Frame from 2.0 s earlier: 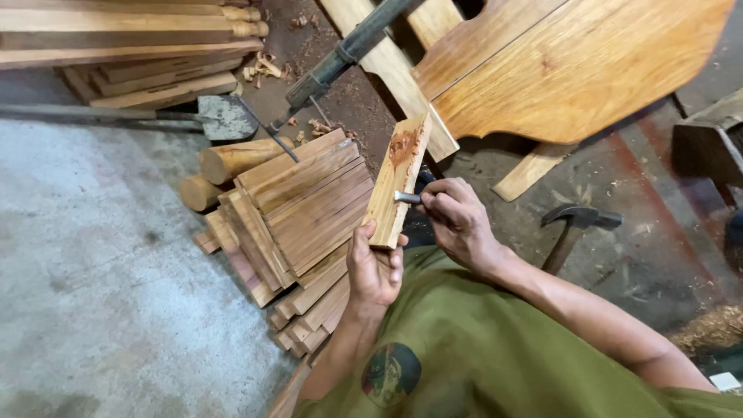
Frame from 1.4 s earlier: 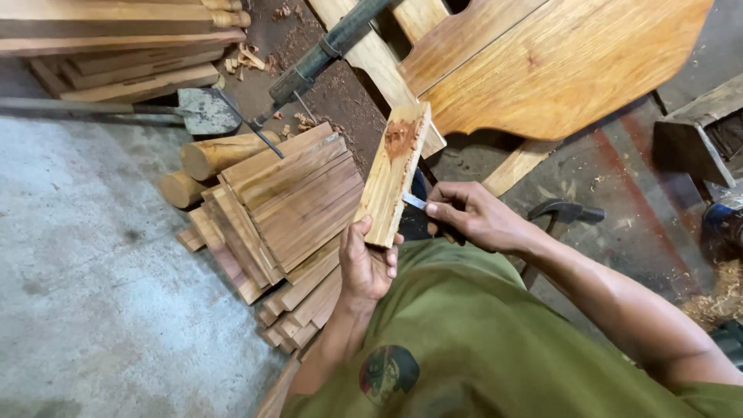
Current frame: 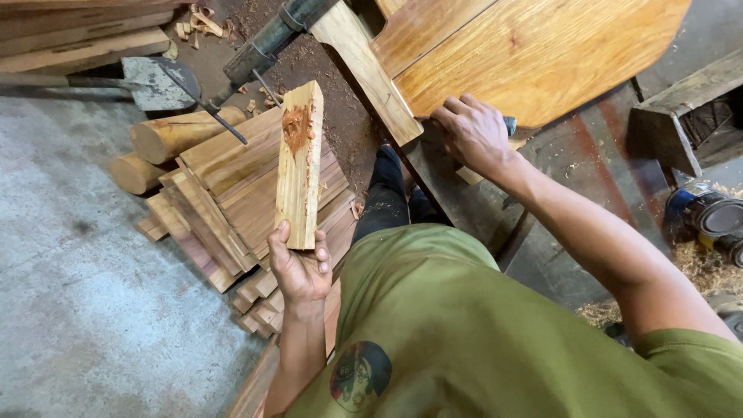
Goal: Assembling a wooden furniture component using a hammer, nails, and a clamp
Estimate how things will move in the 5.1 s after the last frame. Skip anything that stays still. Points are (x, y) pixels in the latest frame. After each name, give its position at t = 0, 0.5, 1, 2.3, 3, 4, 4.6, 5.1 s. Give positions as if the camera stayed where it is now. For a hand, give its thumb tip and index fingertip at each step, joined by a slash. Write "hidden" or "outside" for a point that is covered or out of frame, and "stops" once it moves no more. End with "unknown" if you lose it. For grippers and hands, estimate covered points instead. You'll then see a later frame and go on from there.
wood scrap with reddish putty: (298, 165) (307, 165) (357, 167) (310, 161) (314, 166) (317, 167) (439, 171) (541, 34)
blue-handled chisel: (467, 122) (477, 133) (403, 198) (420, 102) (444, 127) (450, 129) (469, 240) (730, 142)
left hand: (285, 223)/(306, 225) (291, 222)/(310, 222) (339, 213)/(353, 218) (297, 217)/(314, 217) (304, 219)/(316, 218) (306, 221)/(319, 219) (398, 208)/(418, 216) (487, 92)/(496, 96)
right hand: (441, 129)/(443, 125) (453, 128)/(454, 121) (387, 198)/(389, 196) (411, 105)/(418, 108) (432, 142)/(436, 141) (434, 143)/(442, 141) (455, 237)/(460, 231) (712, 130)/(718, 125)

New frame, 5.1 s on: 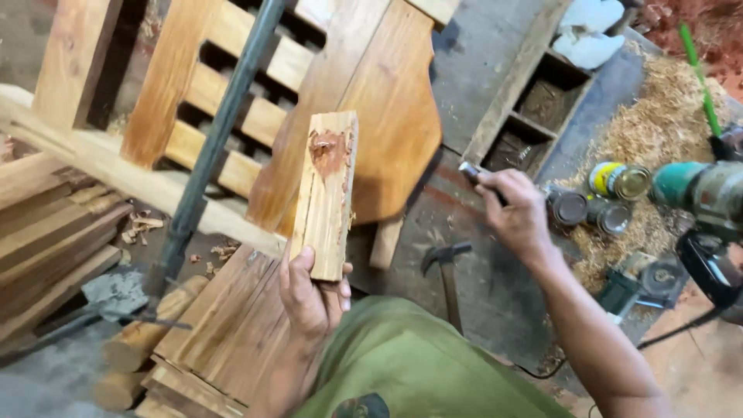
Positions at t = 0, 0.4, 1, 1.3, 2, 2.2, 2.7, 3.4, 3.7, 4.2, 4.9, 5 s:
wood scrap with reddish putty: (325, 195) (282, 61) (276, 46) (270, 43) (276, 55) (282, 61) (356, 109) (537, 299) (565, 332) (576, 348) (556, 272) (556, 272)
blue-handled chisel: (495, 190) (479, 66) outside outside (463, 22) (473, 30) (483, 121) (568, 372) (617, 387) (605, 366) (534, 327) (528, 326)
left hand: (307, 249)/(323, 241) (268, 123)/(269, 120) (260, 97)/(266, 95) (255, 96)/(263, 102) (258, 108)/(261, 107) (264, 114)/(264, 112) (329, 152)/(334, 155) (510, 312)/(507, 310) (530, 341)/(528, 335) (539, 352)/(540, 344) (517, 292)/(503, 266) (509, 294)/(496, 269)
right hand: (481, 187)/(480, 184) (472, 71)/(470, 66) (417, 3)/outside (414, 4)/(415, 2) (448, 30)/(451, 34) (457, 35)/(459, 39) (467, 122)/(468, 115) (557, 355)/(561, 352) (608, 365)/(611, 364) (595, 345)/(593, 346) (526, 322)/(529, 317) (521, 318)/(525, 313)

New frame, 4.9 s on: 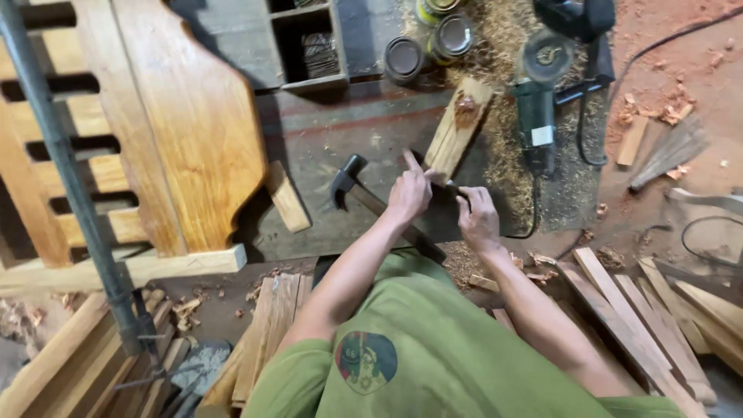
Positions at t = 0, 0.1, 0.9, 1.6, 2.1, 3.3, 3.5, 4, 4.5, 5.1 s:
claw hammer with wooden handle: (374, 204) (374, 204) (386, 199) (253, 242) (248, 236) (252, 231) stops
left hand: (433, 175)/(411, 159) (425, 181)/(407, 166) (254, 299)/(248, 295) (153, 268)/(193, 273) (145, 270)/(198, 260) (134, 274)/(193, 264) (124, 283)/(184, 272) stops
right hand: (459, 197)/(460, 189) (455, 195)/(456, 189) (405, 222)/(416, 208) (286, 261)/(290, 250) (284, 255)/(289, 242) (279, 249)/(288, 236) (282, 255)/(289, 245) (288, 244)/(295, 232) (279, 254)/(288, 238) (280, 251)/(290, 236)

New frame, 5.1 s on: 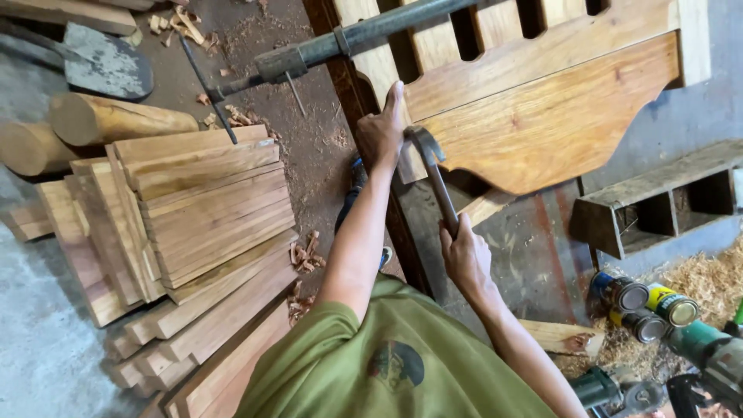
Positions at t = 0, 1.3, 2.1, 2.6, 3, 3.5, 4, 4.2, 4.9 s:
claw hammer with wooden handle: (438, 183) (478, 293) (459, 294) (459, 294) (459, 294) (460, 298) (528, 253) (524, 211) (554, 181)
left hand: (406, 79)/(390, 122) (401, 131)/(387, 123) (382, 123)/(354, 121) (416, 118)/(403, 104) (623, 256)/(651, 259) (655, 27)/(652, 29) (691, 21)/(698, 22) stops
right hand: (440, 228)/(455, 232) (475, 327)/(491, 325) (682, 186)/(669, 185) (698, 185)/(684, 192) (618, 257)/(609, 262) (463, 297)/(484, 306) (525, 233)/(538, 241) (520, 199)/(508, 211) (547, 166)/(528, 175)

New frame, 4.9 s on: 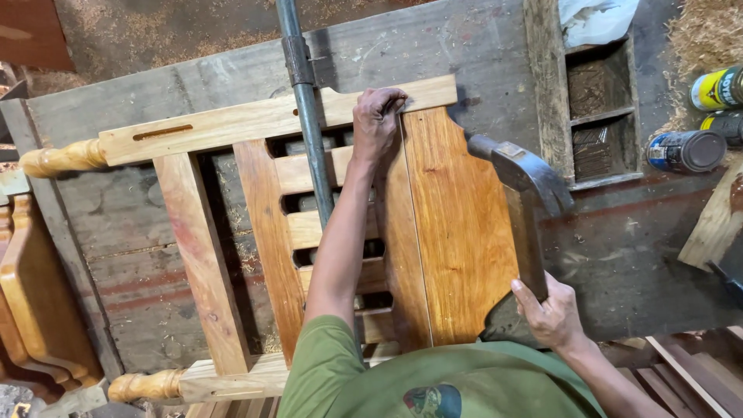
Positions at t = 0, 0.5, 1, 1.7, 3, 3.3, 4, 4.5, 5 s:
claw hammer with wooden handle: (525, 226) (466, 166) (462, 166) (460, 162) (474, 183) (485, 173) (549, 189) (519, 205) (485, 189)
left hand: (403, 99)/(407, 99) (405, 99)/(407, 99) (407, 101)/(410, 102) (408, 102)/(409, 102) (327, 134)/(304, 145) (326, 137)/(307, 142) (376, 85)/(400, 55) (392, 99)/(406, 71) (327, 118)/(284, 116)
right hand: (515, 284)/(517, 296) (479, 224)/(484, 221) (472, 218)/(480, 213) (472, 214)/(485, 212) (472, 230)/(479, 220) (485, 221)/(492, 216) (535, 233)/(539, 253) (510, 238)/(514, 241) (484, 220)/(493, 208)

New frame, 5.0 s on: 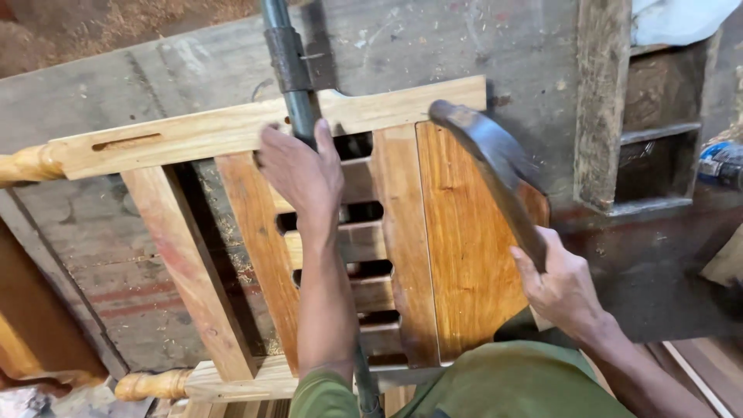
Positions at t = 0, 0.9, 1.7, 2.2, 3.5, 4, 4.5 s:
claw hammer with wooden handle: (511, 203) (545, 239) (546, 236) (522, 223) (475, 176) (481, 181) (625, 318)
left hand: (328, 125)/(275, 124) (316, 133)/(299, 136) (318, 132)/(298, 136) (321, 132)/(302, 136) (317, 131)/(300, 135) (321, 131)/(286, 128) (529, 183)/(526, 186)
right hand: (512, 251)/(522, 237) (508, 266)/(515, 262) (512, 259)/(520, 253) (493, 244)/(504, 240) (486, 225)/(507, 220) (491, 231)/(506, 222) (638, 351)/(664, 346)

